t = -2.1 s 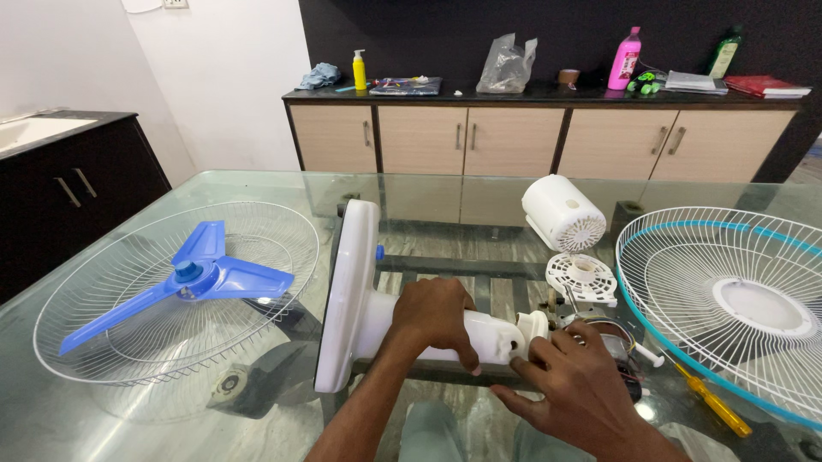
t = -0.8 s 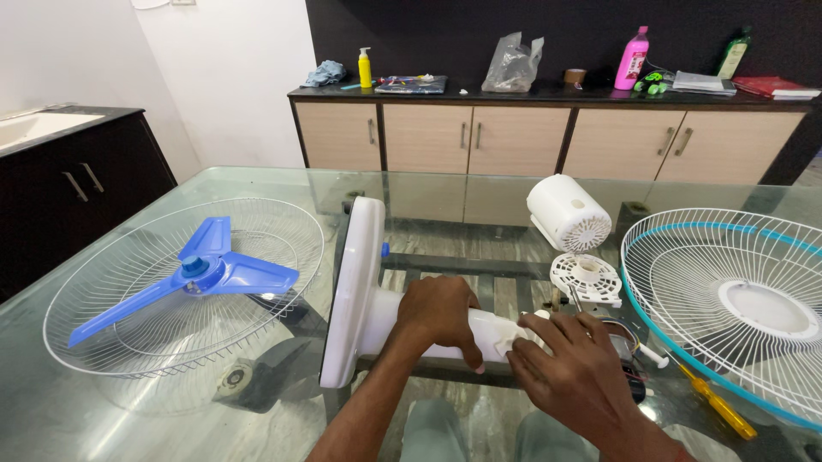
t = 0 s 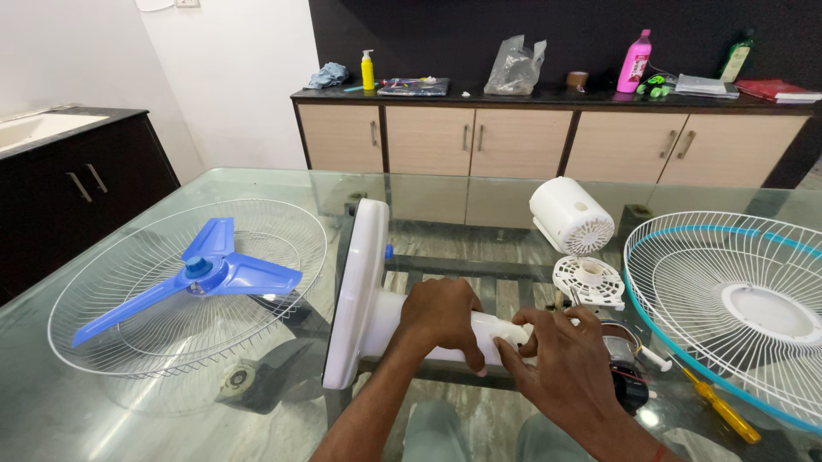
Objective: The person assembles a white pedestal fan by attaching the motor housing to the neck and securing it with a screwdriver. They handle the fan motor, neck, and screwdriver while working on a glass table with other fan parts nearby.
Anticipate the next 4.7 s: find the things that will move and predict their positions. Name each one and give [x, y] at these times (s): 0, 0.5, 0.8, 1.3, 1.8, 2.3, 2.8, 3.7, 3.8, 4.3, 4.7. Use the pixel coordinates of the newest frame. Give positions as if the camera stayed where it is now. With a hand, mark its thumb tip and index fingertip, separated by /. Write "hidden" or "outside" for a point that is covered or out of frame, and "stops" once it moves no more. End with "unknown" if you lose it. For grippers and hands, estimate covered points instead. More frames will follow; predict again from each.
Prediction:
right hand: [500, 346]/[520, 319] [543, 365]/[497, 342] [538, 352]/[501, 339] [521, 365]/[492, 326] [519, 366]/[501, 303] [514, 371]/[520, 335] [542, 364]/[526, 264] [559, 362]/[545, 313] [558, 361]/[545, 313] [509, 375]/[514, 341] [506, 367]/[528, 352]

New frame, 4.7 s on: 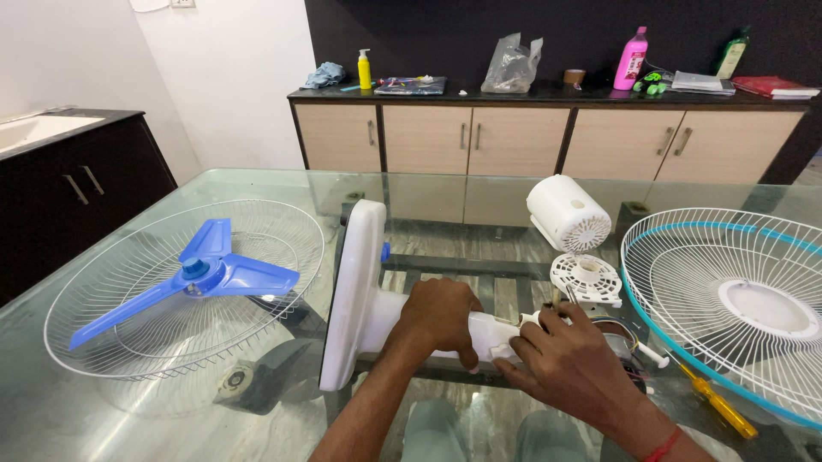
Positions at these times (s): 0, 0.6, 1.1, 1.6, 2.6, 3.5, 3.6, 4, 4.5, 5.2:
left hand: [466, 371]/[472, 327] [467, 373]/[473, 326] [469, 374]/[474, 327] [471, 377]/[471, 330] [473, 378]/[471, 329] [473, 378]/[471, 327] [474, 378]/[471, 328] [473, 377]/[471, 327] [475, 378]/[473, 330] [485, 386]/[462, 333]
right hand: [503, 365]/[525, 349] [501, 361]/[530, 356] [501, 359]/[534, 362] [498, 357]/[529, 360] [502, 364]/[534, 356] [500, 357]/[526, 364] [497, 356]/[526, 366] [499, 352]/[529, 372] [541, 343]/[558, 344] [734, 427]/[760, 416]

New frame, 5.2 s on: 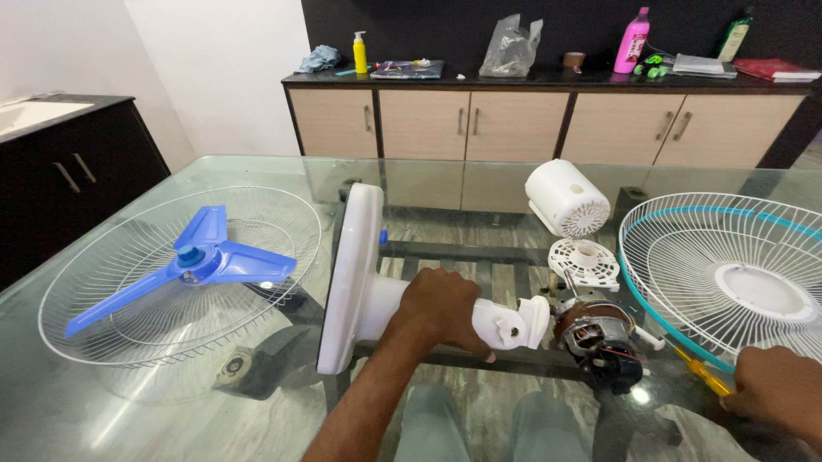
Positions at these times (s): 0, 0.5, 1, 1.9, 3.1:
yellow-handled screwdriver: [706, 376] [700, 344] [659, 334] [548, 366] [548, 355]
left hand: [483, 369]/[460, 317] [487, 369]/[461, 315] [508, 371]/[457, 325] stops
right hand: [728, 407]/[753, 396] [730, 363]/[742, 348] [700, 339]/[702, 332] [561, 398]/[558, 378] [564, 393]/[559, 371]

